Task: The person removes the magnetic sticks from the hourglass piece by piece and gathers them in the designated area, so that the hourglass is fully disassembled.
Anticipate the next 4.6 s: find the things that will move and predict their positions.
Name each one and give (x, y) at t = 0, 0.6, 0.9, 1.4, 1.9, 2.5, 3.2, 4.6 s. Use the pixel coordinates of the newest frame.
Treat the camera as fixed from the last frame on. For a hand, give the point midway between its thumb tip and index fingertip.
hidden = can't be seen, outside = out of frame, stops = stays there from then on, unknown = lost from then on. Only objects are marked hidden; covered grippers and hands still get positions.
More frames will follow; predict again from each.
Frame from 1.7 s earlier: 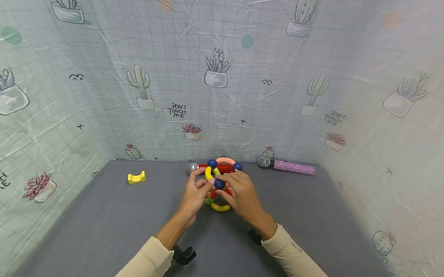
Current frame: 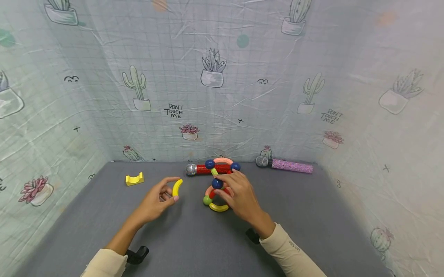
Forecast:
yellow curved magnetic stick: (176, 187) (142, 204) (126, 214) (116, 225) stops
blue magnetic ball: (217, 184) (217, 184) (217, 184) (217, 184) (217, 184) (217, 184) (217, 184) (200, 177)
left hand: (178, 189) (144, 205) (128, 216) (117, 227) (116, 221) (174, 187) (218, 185) (201, 175)

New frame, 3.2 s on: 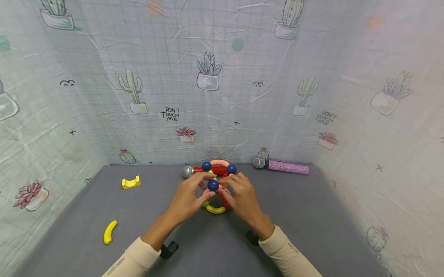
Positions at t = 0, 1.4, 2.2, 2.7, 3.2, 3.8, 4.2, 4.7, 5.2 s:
blue magnetic ball: (213, 185) (196, 179) (168, 180) (161, 184) stops
left hand: (215, 186) (198, 177) (167, 179) (159, 184) (165, 175) (202, 165) (209, 168) stops

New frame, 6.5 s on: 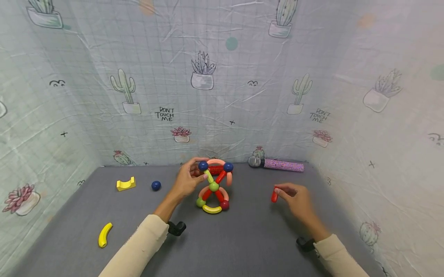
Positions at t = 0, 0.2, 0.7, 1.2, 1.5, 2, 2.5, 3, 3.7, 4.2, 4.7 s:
short red magnetic stick: (275, 196) (284, 197) (293, 201) stops
pink curved magnetic stick: (230, 178) (230, 178) (230, 178) (230, 178) (230, 178) (230, 178) (230, 178) (230, 178) (230, 178) (231, 181) (226, 189)
left hand: (206, 168) (207, 168) (207, 168) (207, 168) (207, 168) (207, 168) (208, 169) (205, 164) (229, 182) (230, 181) (225, 188)
right hand: (274, 189) (284, 190) (292, 195) (291, 189) (267, 179) (233, 163) (220, 156) stops

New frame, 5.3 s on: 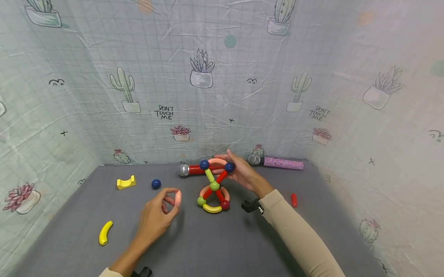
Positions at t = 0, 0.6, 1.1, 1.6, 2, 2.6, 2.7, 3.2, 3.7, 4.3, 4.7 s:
pink curved magnetic stick: (178, 198) (133, 220) (129, 225) stops
blue magnetic ball: (204, 165) (204, 165) (204, 165) (204, 165) (204, 165) (204, 165) (204, 165) (199, 164) (164, 169) (144, 185) (145, 187)
left hand: (177, 198) (133, 220) (128, 224) (154, 194) (190, 174) (207, 167) (207, 166) (201, 165) (166, 170) (144, 185) (144, 188)
right hand: (219, 154) (218, 155) (217, 156) (213, 160) (211, 160) (211, 161) (211, 161) (212, 160) (213, 161) (214, 158) (214, 157)

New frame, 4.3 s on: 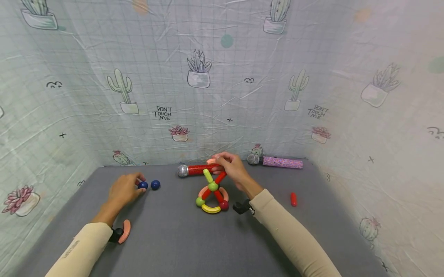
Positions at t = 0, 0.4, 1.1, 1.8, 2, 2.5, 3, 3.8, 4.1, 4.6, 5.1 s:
pink curved magnetic stick: (213, 160) (213, 161) (215, 161) (215, 161) (215, 161) (213, 161) (195, 164) (149, 215) (141, 227) (137, 231) (137, 231)
blue magnetic ball: (226, 168) (226, 168) (226, 168) (226, 168) (226, 168) (226, 168) (226, 168) (227, 167) (225, 166) (219, 164) (218, 164)
left hand: (143, 186) (143, 189) (192, 167) (209, 164) (209, 164) (210, 162) (190, 163) (146, 212) (140, 221) (150, 206) (192, 171)
right hand: (212, 158) (213, 157) (216, 153) (216, 153) (218, 156) (220, 163) (221, 163) (224, 171) (222, 170) (216, 168) (215, 172)

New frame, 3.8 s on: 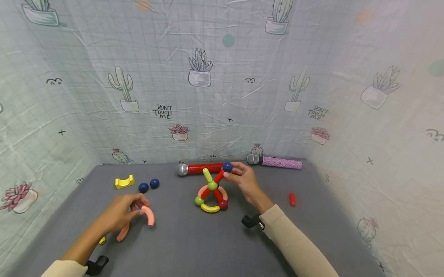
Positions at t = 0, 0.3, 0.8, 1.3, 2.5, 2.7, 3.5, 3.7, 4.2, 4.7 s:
pink curved magnetic stick: (149, 214) (141, 225) (137, 227) stops
blue magnetic ball: (228, 167) (225, 165) (219, 164) (218, 163) (214, 161) (209, 158) (141, 170) (129, 181) (123, 194) (128, 192)
left hand: (145, 211) (139, 220) (149, 204) (192, 170) (214, 162) (208, 159) (141, 172) (128, 182) (121, 195) (129, 186)
right hand: (224, 170) (222, 169) (216, 167) (215, 171) (213, 170) (213, 170) (213, 171) (213, 170) (212, 173) (211, 174)

